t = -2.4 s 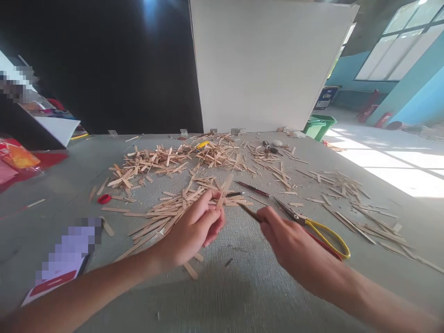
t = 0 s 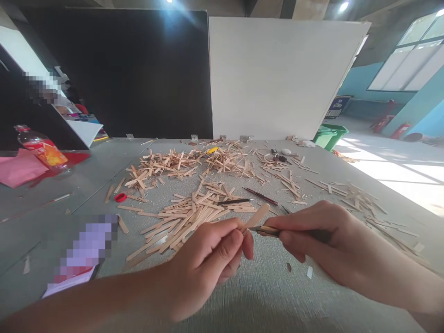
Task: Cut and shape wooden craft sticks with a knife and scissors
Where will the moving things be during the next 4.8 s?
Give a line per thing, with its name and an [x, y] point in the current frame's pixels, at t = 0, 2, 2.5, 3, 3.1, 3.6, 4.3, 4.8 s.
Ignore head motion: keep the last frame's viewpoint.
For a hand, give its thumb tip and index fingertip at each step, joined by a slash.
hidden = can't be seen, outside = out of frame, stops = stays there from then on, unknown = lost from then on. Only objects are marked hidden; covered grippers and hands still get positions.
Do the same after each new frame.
wooden craft stick: [243, 228] [254, 232] [235, 211] [232, 210] [234, 211] [236, 221] [246, 224] [245, 226]
yellow utility knife: [291, 235] [268, 315] [268, 315] [271, 267] [271, 259] [272, 228] [272, 235] [269, 238]
left hand: [246, 228]/[246, 262] [255, 228]/[254, 248] [242, 211]/[240, 228] [238, 216]/[234, 221] [238, 217]/[236, 219] [245, 221]/[238, 233] [247, 228]/[242, 239] [242, 233]/[242, 241]
right hand: [279, 232]/[260, 234] [329, 252]/[326, 252] [273, 278]/[269, 271] [252, 299]/[255, 304] [249, 314]/[256, 321] [264, 223]/[258, 226] [262, 231]/[251, 226] [263, 234]/[252, 232]

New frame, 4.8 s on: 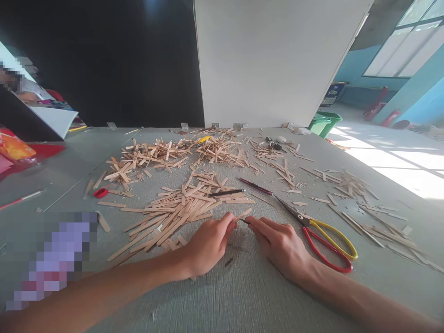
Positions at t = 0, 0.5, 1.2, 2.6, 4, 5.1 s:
left hand: [233, 227]/[233, 235] [237, 217]/[234, 235] [239, 219]/[238, 234] [239, 224]/[235, 237] [238, 217]/[234, 235] [239, 218]/[235, 232]
right hand: [255, 227]/[244, 225] [252, 223]/[243, 226] [252, 221]/[245, 224] [270, 236]/[255, 235] [251, 223]/[246, 228] [245, 223]/[249, 239]

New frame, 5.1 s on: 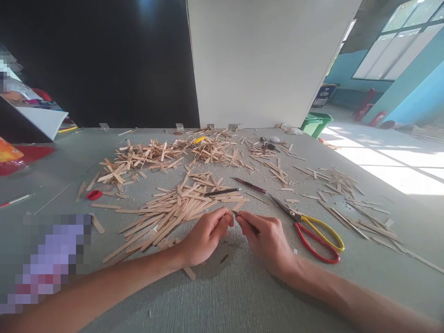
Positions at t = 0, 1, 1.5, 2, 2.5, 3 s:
yellow utility knife: [253, 228] [251, 225] [250, 232] [247, 243] [251, 243] [253, 241]
right hand: [240, 220]/[244, 235] [237, 217]/[239, 235] [236, 214]/[241, 236] [236, 215]/[239, 234] [239, 211]/[240, 233] [240, 209]/[238, 229]

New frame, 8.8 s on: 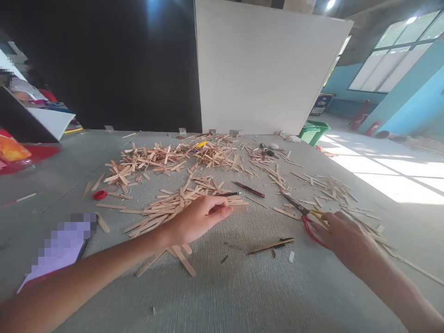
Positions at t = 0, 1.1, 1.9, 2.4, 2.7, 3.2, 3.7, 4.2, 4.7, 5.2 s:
wooden craft stick: [228, 206] [229, 207] [237, 215] [230, 208] [229, 204] [228, 201] [229, 202] [232, 207] stops
yellow utility knife: [271, 246] [272, 219] [280, 217] [271, 214] [265, 215] [260, 217] [261, 218] [252, 224] stops
left hand: [234, 209]/[219, 222] [232, 211]/[234, 224] [238, 216]/[238, 236] [232, 208]/[238, 231] [231, 207]/[235, 226] [232, 207]/[231, 228] [233, 206]/[231, 228] [238, 211]/[227, 240] stops

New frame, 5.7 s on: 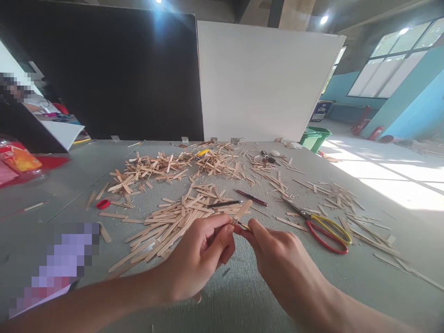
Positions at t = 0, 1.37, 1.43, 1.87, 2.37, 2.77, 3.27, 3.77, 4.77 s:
wooden craft stick: [234, 219] [224, 208] [224, 208] [224, 211] [229, 212] [230, 211] [247, 232] [245, 235] [235, 233]
yellow utility knife: [255, 236] [253, 258] stops
scissors with red and yellow handles: [312, 220] [312, 220] [312, 220] [312, 220] [310, 219] [312, 229] [309, 263] [306, 266] [296, 264]
left hand: [237, 226]/[226, 256] [228, 211]/[235, 219] [229, 212]/[235, 220] [230, 215]/[237, 222] [234, 219]/[240, 224] [233, 218]/[236, 236] [239, 236]/[244, 256] [235, 236]/[236, 258] [234, 236]/[219, 265]
right hand: [259, 237]/[251, 247] [259, 235]/[259, 240] [266, 228]/[266, 234] [308, 227]/[304, 226] [325, 235]/[323, 235] [302, 242]/[306, 232] [295, 279]/[308, 267] [298, 287]/[312, 273] [307, 277]/[307, 274]

